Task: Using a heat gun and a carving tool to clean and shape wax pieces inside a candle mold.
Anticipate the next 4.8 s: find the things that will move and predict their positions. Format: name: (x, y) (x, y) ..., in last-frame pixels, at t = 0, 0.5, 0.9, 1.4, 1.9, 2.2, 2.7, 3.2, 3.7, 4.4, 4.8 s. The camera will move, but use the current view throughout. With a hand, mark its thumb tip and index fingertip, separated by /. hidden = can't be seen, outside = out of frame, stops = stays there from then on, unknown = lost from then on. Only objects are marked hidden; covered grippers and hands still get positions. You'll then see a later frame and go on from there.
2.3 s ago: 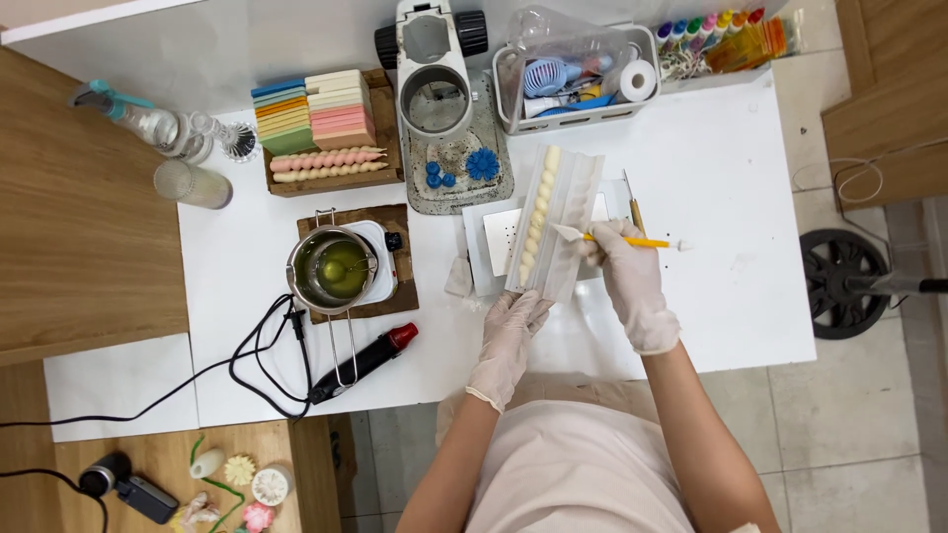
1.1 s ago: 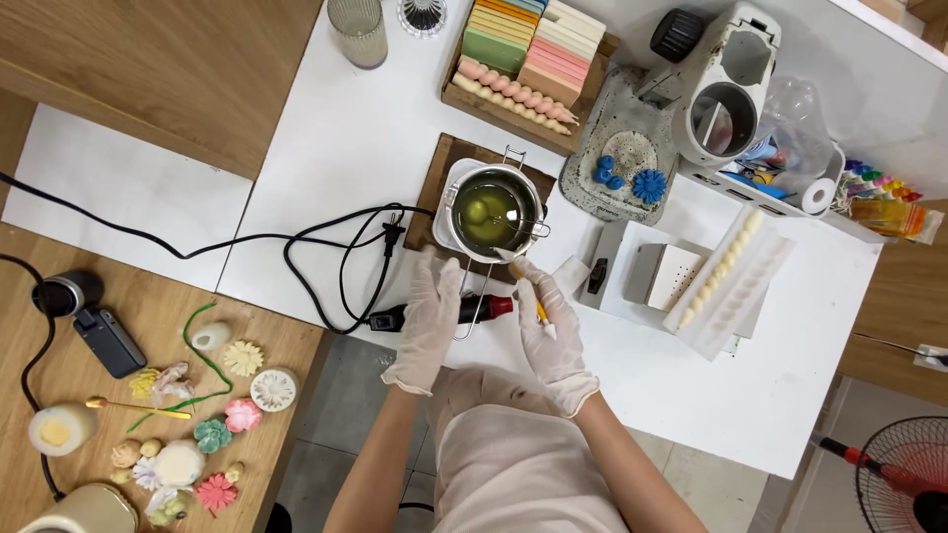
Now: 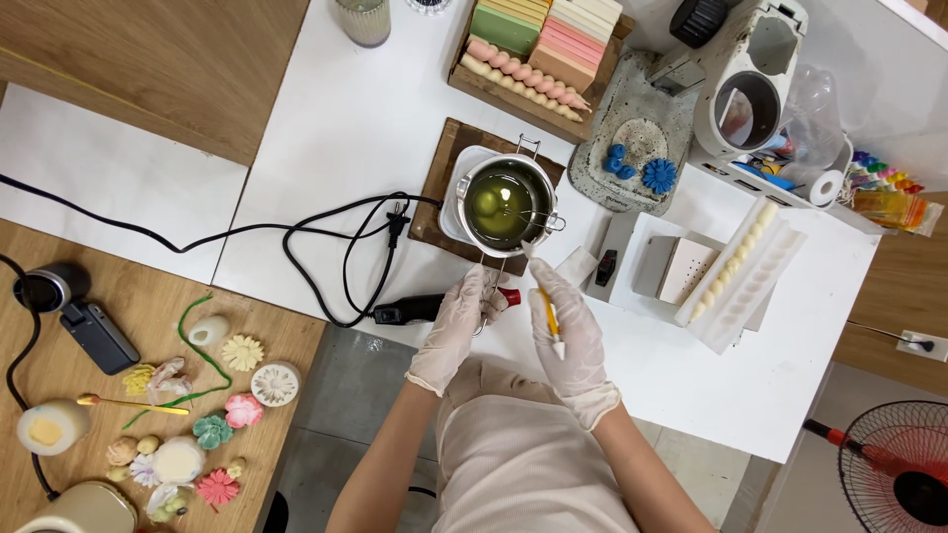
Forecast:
yellow carving tool with white tips: (547, 306) (533, 315) (553, 317) (541, 307) (561, 300) (548, 304) (595, 309) (743, 399) (836, 406) (864, 382) (850, 376)
left hand: (476, 269)/(505, 283) (478, 272)/(500, 286) (481, 274)/(504, 287) (480, 274)/(504, 288) (481, 277)/(504, 290) (479, 276)/(502, 287) (468, 266)/(489, 272) (644, 302)/(630, 266) outside outside (736, 270)/(715, 253)
right hand: (538, 301)/(541, 265) (526, 322)/(507, 288) (541, 318)/(521, 283) (541, 309)/(564, 298) (553, 308)/(538, 292) (536, 308)/(516, 290) (587, 302)/(569, 290) (725, 390)/(701, 373) (824, 386)/(805, 388) (864, 364)/(827, 352) (838, 354)/(813, 338)

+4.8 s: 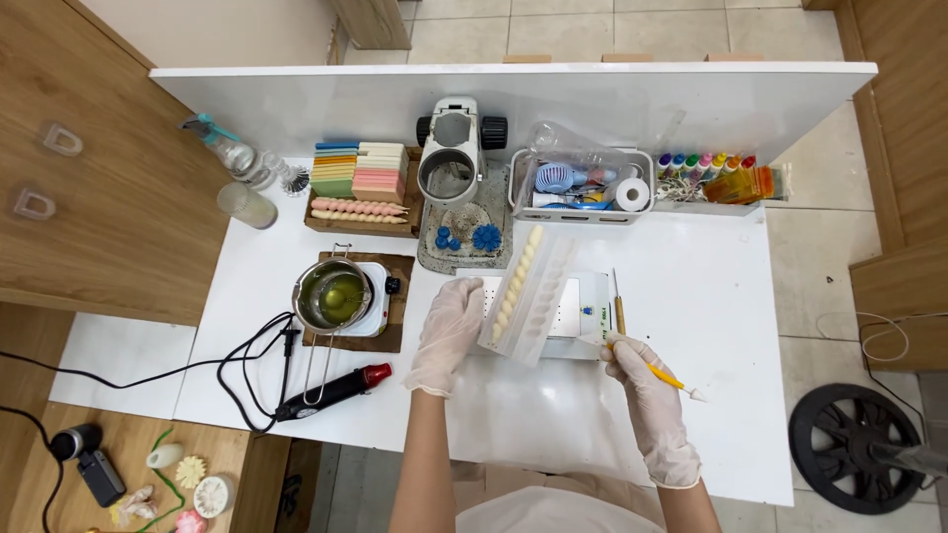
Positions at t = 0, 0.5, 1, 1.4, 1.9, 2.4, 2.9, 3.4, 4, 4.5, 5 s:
yellow carving tool with white tips: (652, 369) (652, 311) (593, 270) (606, 305) (599, 378) (610, 299) (595, 257) (629, 345) (598, 355) (591, 363) (590, 363)
translucent mold with cream spiral candle: (527, 293) (531, 288) (535, 284) (529, 286) (520, 315) (517, 305) (511, 296) (511, 319) (521, 331) stops
left hand: (478, 293)/(478, 286) (477, 286)/(492, 282) (492, 289)/(496, 280) (492, 295)/(492, 293) (503, 348)/(495, 349) (474, 339)/(487, 334) (442, 284)/(452, 284) (456, 337)/(462, 335) (485, 350)/(498, 350) (488, 357)/(501, 354) (489, 357)/(500, 356)
right hand: (625, 348)/(609, 341) (634, 300)/(618, 298) (571, 264)/(564, 270) (588, 290)/(578, 287) (565, 373)/(577, 348) (584, 297)/(589, 276) (570, 262)/(567, 240) (612, 315)/(606, 317) (578, 329)/(578, 334) (572, 339)/(576, 347) (568, 341)/(572, 350)

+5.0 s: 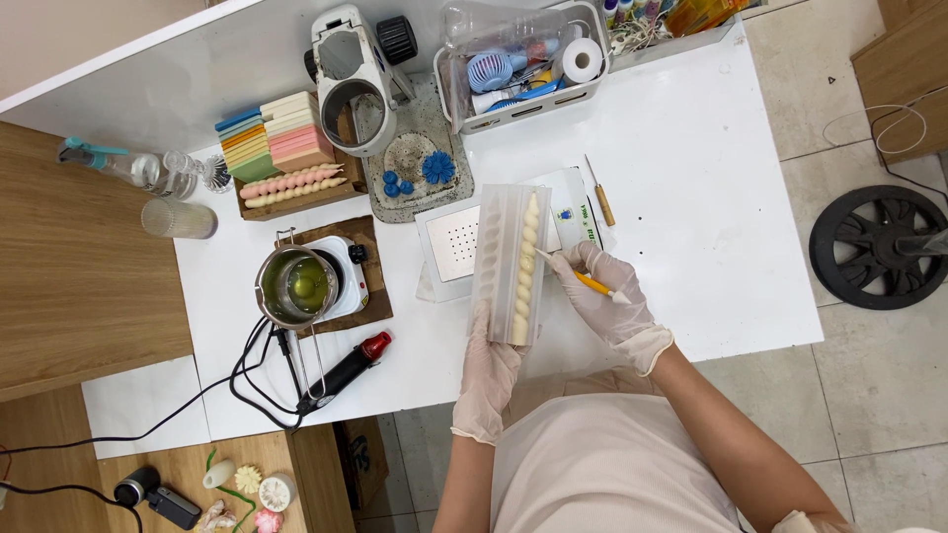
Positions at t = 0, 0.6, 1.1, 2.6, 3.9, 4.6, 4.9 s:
yellow carving tool with white tips: (585, 278) (590, 282) (615, 275) (635, 261) (625, 276) stops
translucent mold with cream spiral candle: (511, 265) (512, 264) (512, 265) (477, 241) (480, 227) stops
left hand: (481, 305)/(496, 295) (481, 305)/(496, 294) (480, 302)/(496, 293) (420, 272)/(435, 270) (521, 278)/(482, 233) (513, 283)/(470, 243) (509, 285)/(461, 247)
right hand: (553, 264)/(562, 270) (560, 265)/(565, 270) (577, 258)/(574, 268) (603, 235)/(588, 247) (592, 245)/(571, 256) stops

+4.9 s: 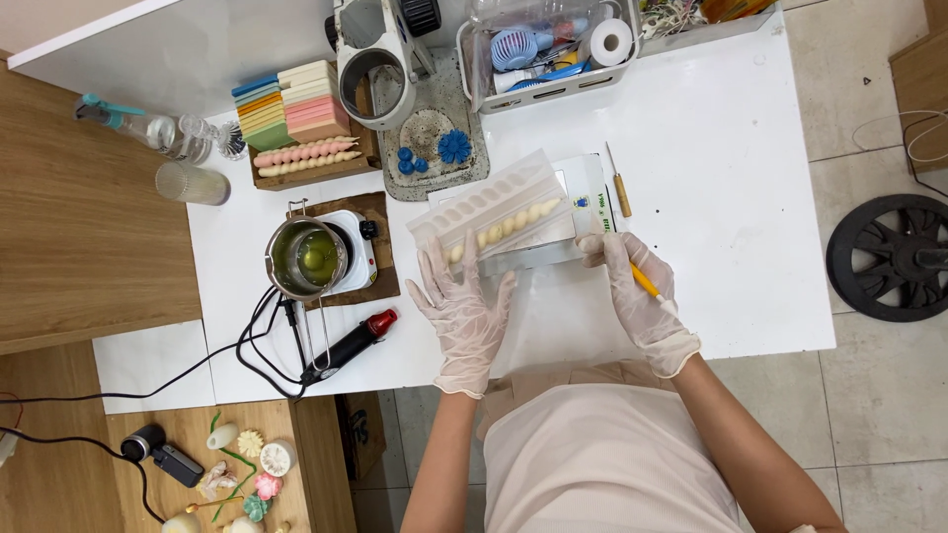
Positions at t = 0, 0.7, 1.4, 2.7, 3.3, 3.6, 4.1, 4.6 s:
yellow carving tool with white tips: (638, 275) (634, 275) (629, 266) (284, 310) (293, 314) (298, 313) (320, 285) (342, 304)
steel melting pot with wire handle: (307, 258) (307, 258) (307, 258) (280, 251) (297, 248) (294, 250) (287, 254) (286, 252)
left hand: (513, 278)/(467, 235) (506, 281)/(449, 242) (518, 285)/(468, 243) (283, 334)/(320, 321) (308, 324)/(335, 316) stops
right hand: (606, 241)/(582, 250) (600, 243)/(577, 250) (606, 246)/(575, 238) (262, 305)/(268, 295) (286, 307)/(271, 299) (286, 311)/(283, 304) (292, 282)/(303, 289) (315, 301)/(325, 305)

